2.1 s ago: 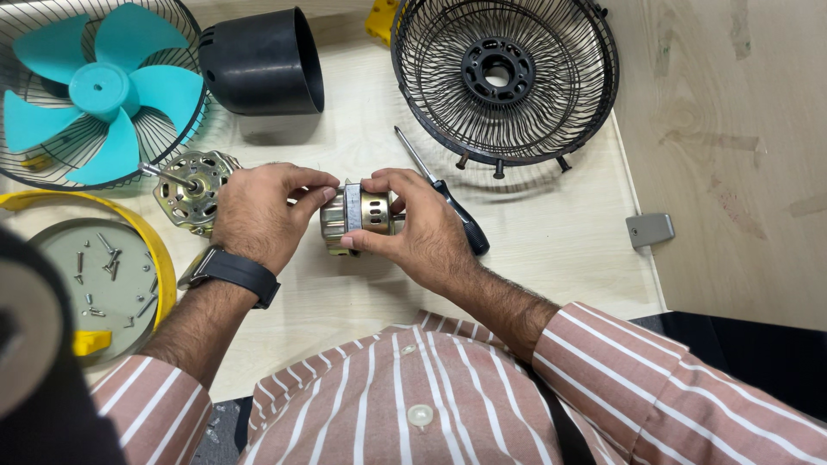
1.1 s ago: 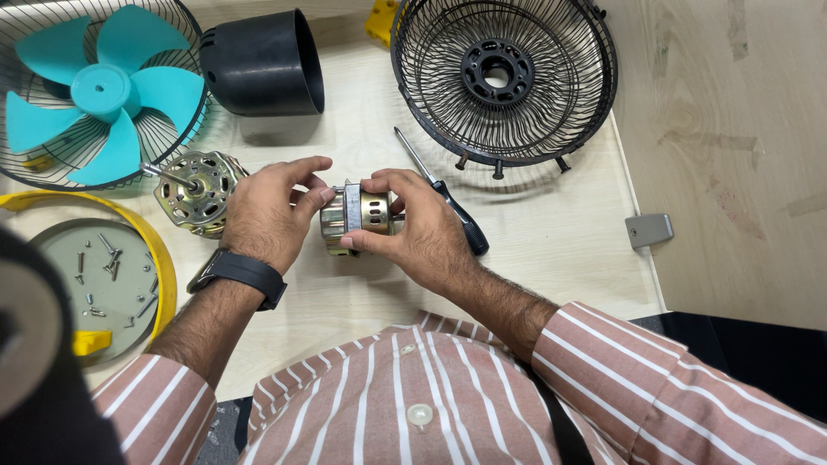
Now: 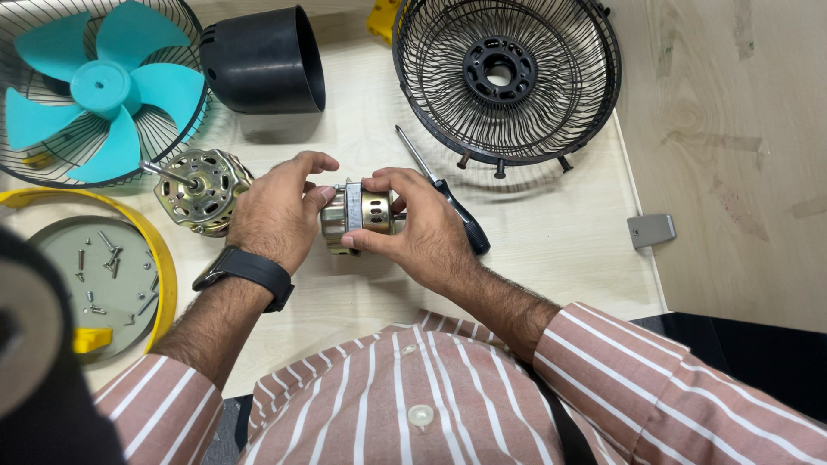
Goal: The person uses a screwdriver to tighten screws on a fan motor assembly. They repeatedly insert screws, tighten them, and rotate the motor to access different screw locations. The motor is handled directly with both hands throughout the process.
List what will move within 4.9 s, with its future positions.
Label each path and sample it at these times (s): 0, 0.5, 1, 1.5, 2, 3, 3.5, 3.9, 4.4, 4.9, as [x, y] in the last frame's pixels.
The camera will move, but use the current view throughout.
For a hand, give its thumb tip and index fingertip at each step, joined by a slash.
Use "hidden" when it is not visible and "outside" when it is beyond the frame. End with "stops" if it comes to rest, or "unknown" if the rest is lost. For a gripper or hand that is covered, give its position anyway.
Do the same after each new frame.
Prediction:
left hand: [330, 188]/[330, 168] [326, 197]/[330, 187] [330, 184]/[323, 170] [329, 190]/[332, 181] [327, 189]/[321, 179] [327, 192]/[322, 172] [329, 188]/[330, 168] [330, 188]/[326, 157] [330, 193]/[329, 176] [332, 195]/[333, 176]

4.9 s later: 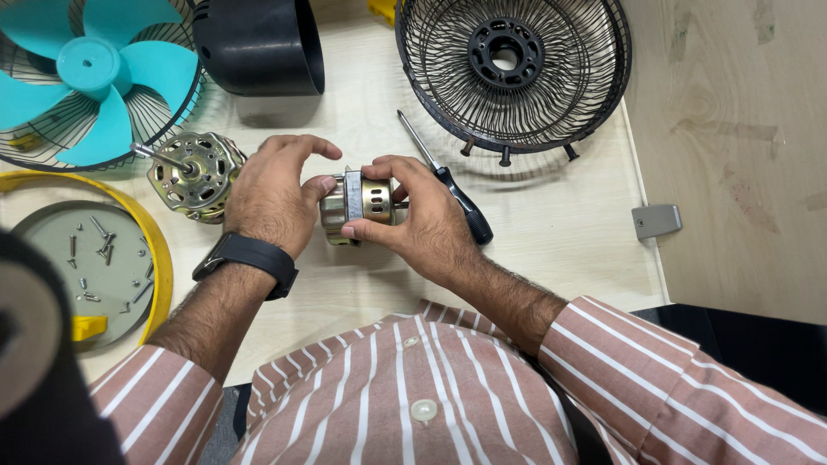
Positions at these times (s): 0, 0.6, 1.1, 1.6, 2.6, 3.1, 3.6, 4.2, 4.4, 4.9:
brass-colored fan motor with shaft: [355, 205] [355, 205] [357, 206] [356, 208] [351, 195] [345, 188] [343, 192] stops
black-handled screwdriver: [446, 177] [446, 177] [446, 177] [446, 177] [446, 177] [443, 176] [434, 186] stops
left hand: [331, 183]/[331, 162] [333, 184]/[333, 175] [334, 183]/[334, 175] [330, 177]/[339, 176] [358, 179]/[331, 165] [352, 167]/[331, 148] [367, 171]/[331, 148] [367, 178]/[334, 153] stops
right hand: [346, 237]/[371, 174] [346, 236]/[371, 176] [347, 235]/[372, 177] [347, 235]/[371, 174] [411, 162]/[421, 144] [428, 225]/[454, 168] [437, 201]/[453, 183] [439, 209]/[453, 186] [445, 205]/[458, 183] [445, 201]/[458, 178]

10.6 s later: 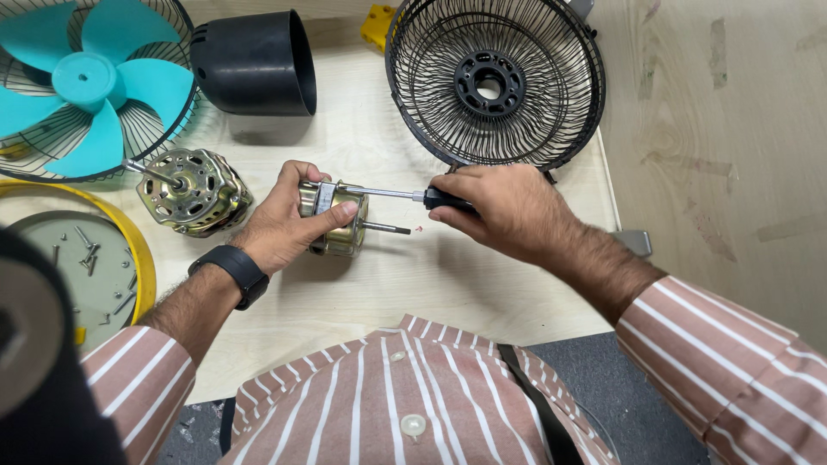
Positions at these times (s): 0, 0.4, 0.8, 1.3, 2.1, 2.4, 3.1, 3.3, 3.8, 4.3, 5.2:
brass-colored fan motor with shaft: [332, 217] [336, 221] [336, 221] [333, 219] [324, 205] [316, 163] [324, 139] [325, 131] [327, 123] [330, 158] [357, 198]
black-handled screwdriver: [424, 196] [429, 201] [425, 213] [437, 236] [423, 210] [407, 170] stops
left hand: [351, 204]/[324, 179] [355, 209]/[329, 184] [355, 209]/[329, 183] [352, 202]/[320, 182] [342, 213]/[302, 178] [297, 178]/[309, 139] [271, 157]/[304, 109] [293, 192]/[302, 99] [292, 183]/[297, 102] [297, 185]/[294, 128] [364, 181]/[353, 153]
right hand: [431, 215]/[438, 182] [434, 220]/[443, 194] [430, 220]/[440, 230] [442, 267]/[448, 247] [418, 258]/[450, 212] [391, 205]/[398, 190] [382, 163]/[385, 149] [386, 157]/[382, 144] [387, 154]/[378, 134] [359, 201]/[359, 184] [380, 219]/[398, 217]

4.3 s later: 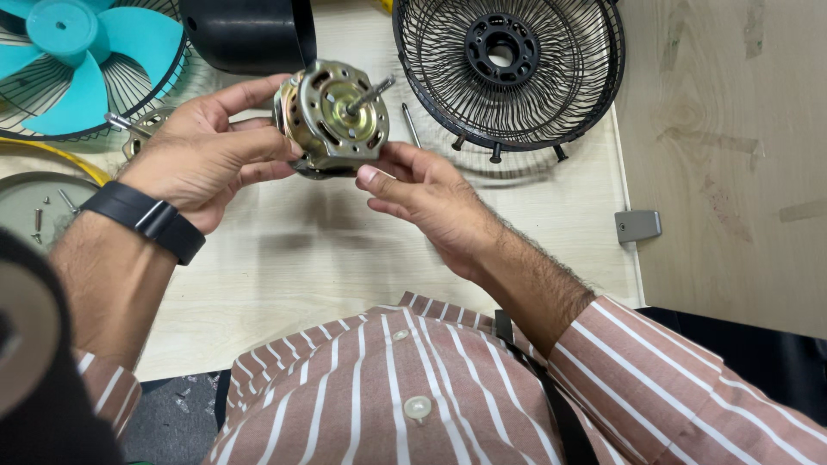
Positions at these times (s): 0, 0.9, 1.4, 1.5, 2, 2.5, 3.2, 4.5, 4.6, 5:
brass-colored fan motor with shaft: [331, 119] [359, 164] [368, 168] [362, 169] [356, 171] [356, 177] [357, 181] [346, 195] [346, 194] [348, 183]
small silver screw: hidden hidden hidden hidden hidden hidden [96, 256] [283, 177] [317, 188] [339, 197]
left hand: [295, 146]/[292, 84] [367, 146]/[355, 115] [353, 184]/[350, 135] [339, 182]/[334, 138] [160, 222]/[157, 206] [113, 257]/[66, 224] [125, 252]/[116, 233] [282, 183]/[287, 171] [310, 193]/[315, 184] [333, 208]/[336, 190]
right hand: [362, 166]/[361, 149] [383, 188]/[401, 186] [370, 211]/[384, 129] [370, 216]/[379, 134] [364, 218]/[375, 135] [368, 226]/[372, 142] [371, 229]/[371, 148] [360, 244]/[362, 159] [361, 241]/[360, 160] [348, 222]/[363, 149]

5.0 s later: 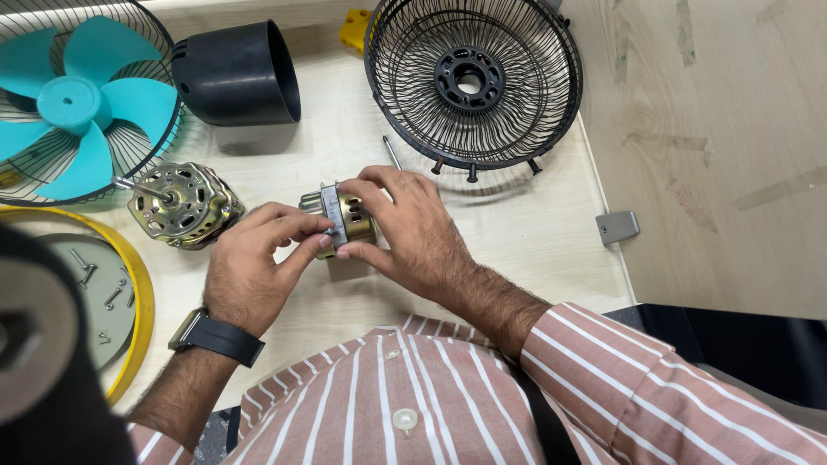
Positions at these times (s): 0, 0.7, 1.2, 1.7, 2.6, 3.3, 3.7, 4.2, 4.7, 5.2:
left hand: [325, 243]/[326, 227] [338, 254]/[312, 206] [330, 250]/[318, 208] [329, 246]/[318, 212] [341, 254]/[321, 206] [338, 266]/[309, 198] [339, 267]/[317, 187] [340, 262]/[326, 178] [331, 251]/[319, 178] [324, 246]/[320, 235]
right hand: [339, 255]/[346, 187] [368, 237]/[371, 226] [367, 233]/[377, 225] [368, 236]/[374, 228] [357, 251]/[364, 237] [367, 242]/[372, 231] [362, 247]/[368, 231] [358, 252]/[362, 232] [364, 241]/[357, 232] [353, 248]/[353, 239]

